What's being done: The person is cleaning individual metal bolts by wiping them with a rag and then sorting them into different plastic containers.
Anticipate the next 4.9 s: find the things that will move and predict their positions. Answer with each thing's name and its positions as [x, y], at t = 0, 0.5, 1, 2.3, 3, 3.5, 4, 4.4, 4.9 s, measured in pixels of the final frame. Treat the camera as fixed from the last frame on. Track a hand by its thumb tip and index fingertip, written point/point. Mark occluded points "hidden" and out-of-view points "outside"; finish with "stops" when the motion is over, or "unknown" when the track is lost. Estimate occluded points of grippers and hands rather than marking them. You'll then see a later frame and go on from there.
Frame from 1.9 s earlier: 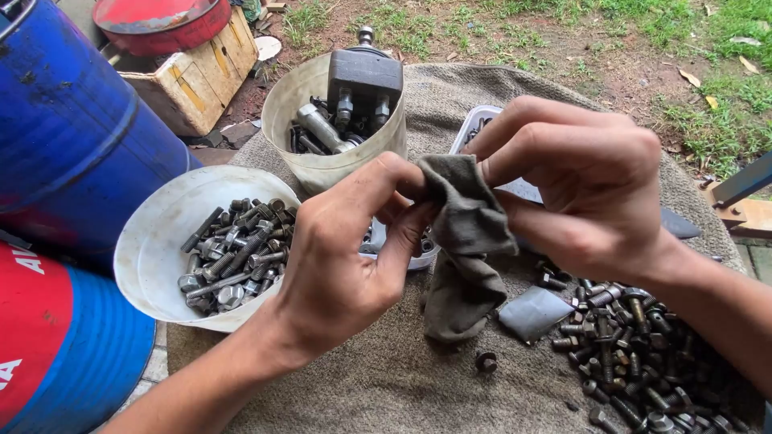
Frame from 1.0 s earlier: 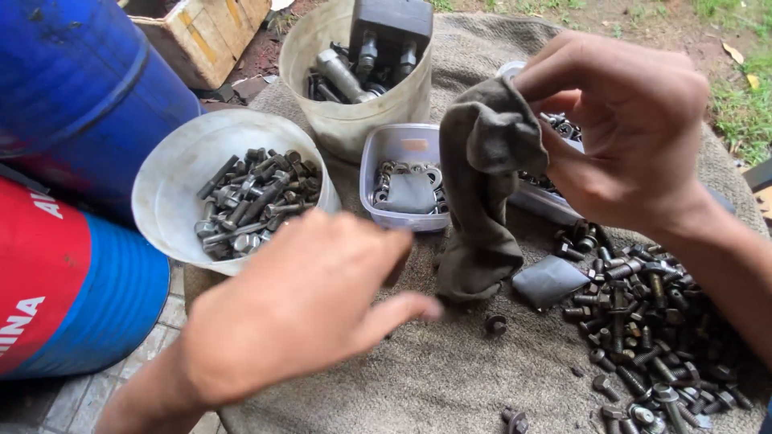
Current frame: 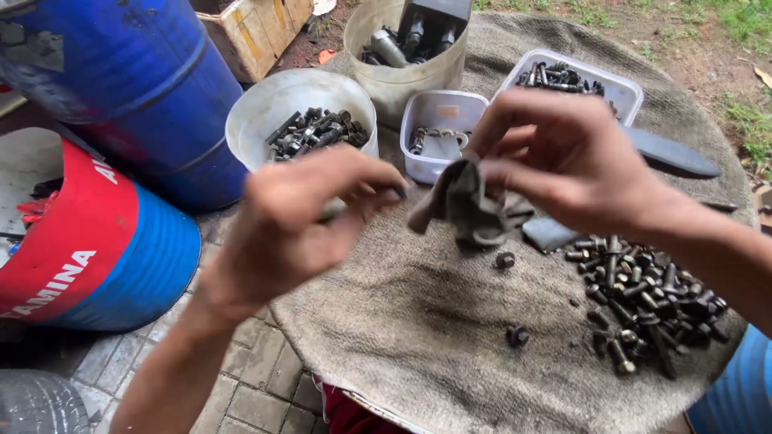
dark olive rag: [470, 205] [526, 115] [501, 91] [509, 149] [520, 115] [513, 129] [527, 116] [514, 116] [512, 128]
left hand: [385, 195]/[395, 183] [547, 279]/[537, 248] [579, 255]/[569, 244] [471, 101]/[494, 83] [487, 87]/[489, 68] [486, 83]/[482, 67] [496, 90]/[493, 71] [490, 97]/[488, 74] [487, 98]/[483, 79]
right hand: [474, 176]/[474, 161] [579, 51]/[643, 90] [564, 17]/[605, 57] [509, 108]/[530, 90] [550, 71]/[544, 35] [508, 90]/[504, 75] [542, 69]/[523, 86] [525, 87]/[505, 71] [507, 96]/[511, 77]

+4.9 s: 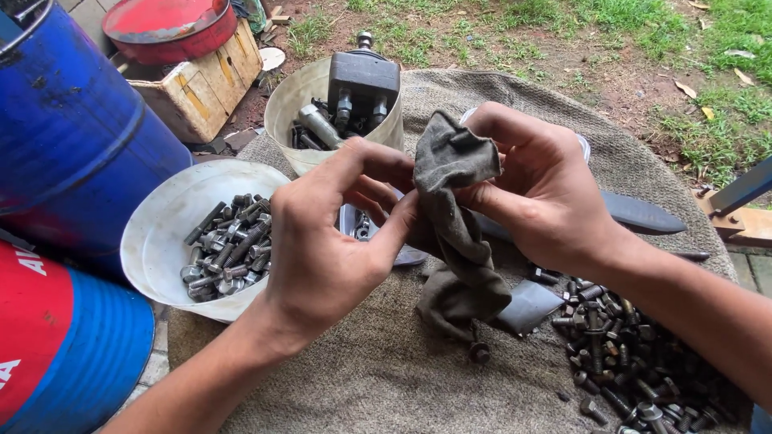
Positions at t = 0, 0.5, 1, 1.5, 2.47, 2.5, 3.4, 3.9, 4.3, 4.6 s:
dark olive rag: [458, 223] [455, 225] [452, 221] [452, 228] [453, 230] [452, 230] [461, 226] [457, 218] [449, 240] [447, 247]
left hand: [422, 194]/[413, 178] [414, 184]/[413, 211] [417, 191]/[424, 181] [414, 194]/[419, 187] [413, 203]/[417, 181] [418, 201]/[419, 185] [415, 199]/[421, 196] [412, 183]/[418, 178] [400, 211]/[424, 176] [393, 220]/[412, 222]
right hand: [446, 189]/[448, 164] [453, 184]/[450, 167] [450, 186]/[446, 158] [444, 186]/[443, 169] [451, 184]/[447, 172] [452, 185]/[445, 171] [464, 194]/[439, 169] [470, 184]/[457, 162] [447, 210]/[454, 170] [438, 212]/[441, 175]

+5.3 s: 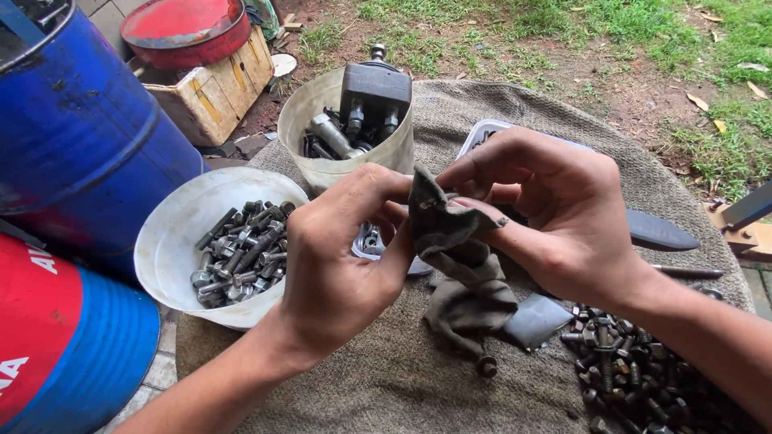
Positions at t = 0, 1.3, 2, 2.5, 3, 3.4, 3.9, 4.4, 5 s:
left hand: [426, 212]/[421, 201] [433, 226]/[430, 202] [421, 205]/[410, 229] [420, 204]/[406, 235] [421, 210]/[413, 229] [424, 206]/[427, 212] [425, 208]/[420, 228] [418, 206]/[423, 221] [421, 206]/[414, 230]
right hand: [457, 219]/[447, 182] [461, 199]/[454, 172] [454, 217]/[452, 179] stops

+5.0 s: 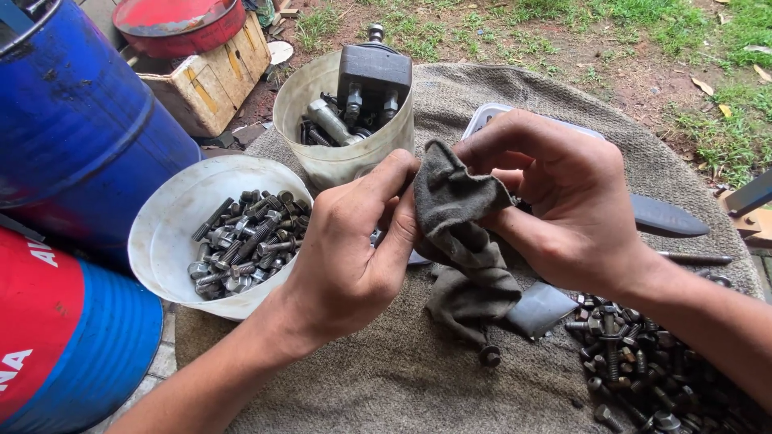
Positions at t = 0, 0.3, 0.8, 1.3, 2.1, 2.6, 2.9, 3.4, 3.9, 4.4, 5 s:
left hand: [424, 191]/[417, 216] [426, 194]/[427, 209] [419, 191]/[423, 209] [428, 197]/[430, 209] [419, 192]/[417, 215] [423, 194]/[427, 207] [425, 194]/[420, 216] [422, 196]/[421, 213] [422, 198]/[423, 205] [418, 193]/[421, 204] [420, 194]/[417, 218]
right hand: [458, 204]/[460, 167] [460, 204]/[460, 165] [455, 210]/[452, 170] [456, 205]/[457, 170] [459, 215]/[458, 174] [456, 214]/[454, 173] [453, 217]/[457, 178] [462, 215]/[453, 173] [454, 211]/[455, 173] [454, 219]/[456, 174] [461, 223]/[459, 168]

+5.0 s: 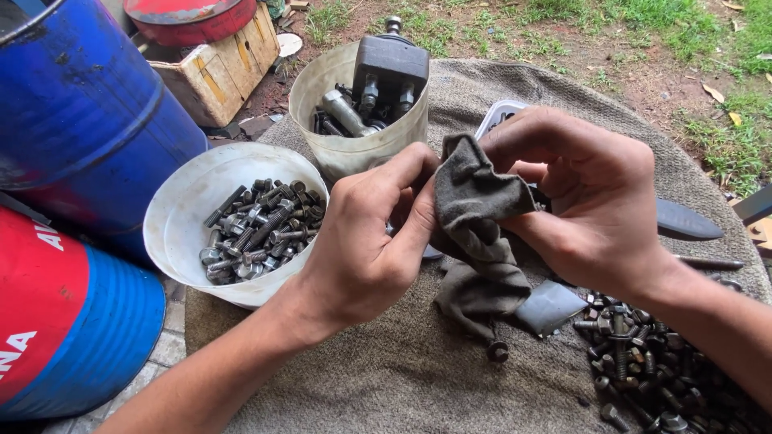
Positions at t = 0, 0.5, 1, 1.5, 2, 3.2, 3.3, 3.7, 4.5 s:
dark olive rag: [479, 234] [480, 233] [484, 236] [494, 238] [492, 236] [485, 238] [484, 237] [483, 235] [490, 229]
left hand: [444, 184]/[438, 208] [449, 183]/[442, 215] [444, 179]/[439, 207] [449, 191]/[450, 211] [447, 182]/[457, 184] [445, 181]/[458, 184] [443, 180]/[456, 181] [439, 174]/[448, 172] [419, 232]/[396, 231]
right hand: [482, 214]/[480, 160] [475, 206]/[479, 167] [470, 217]/[474, 168] [479, 211]/[479, 173] [474, 210]/[477, 171] [489, 183]/[491, 173] [492, 183]/[490, 171] [487, 184]/[482, 167] [488, 155]/[489, 157]

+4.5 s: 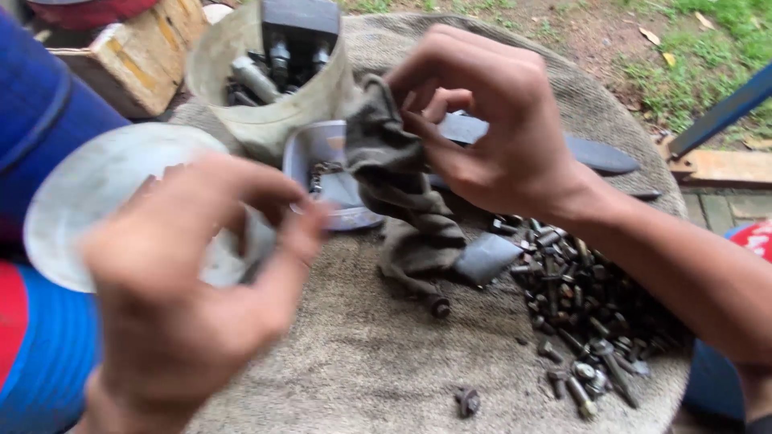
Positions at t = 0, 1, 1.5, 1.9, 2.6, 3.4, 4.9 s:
dark olive rag: [401, 187] [391, 162] [409, 154] [414, 151] [405, 176] [408, 184] [400, 182]
round-headed metal bolt: hidden hidden [328, 47] [341, 64] hidden hidden hidden
left hand: [318, 198]/[293, 200] [524, 287]/[533, 290] [435, 150]/[444, 127] [356, 71]/[327, 29] [362, 92]/[349, 62] [373, 110]/[355, 95] [350, 109]/[358, 75]
right hand: [386, 108]/[387, 109] [411, 108]/[386, 107] [416, 59]/[434, 41] [452, 66]/[468, 26] [420, 93]/[420, 67] [411, 122]/[419, 79] [399, 110]/[412, 64]

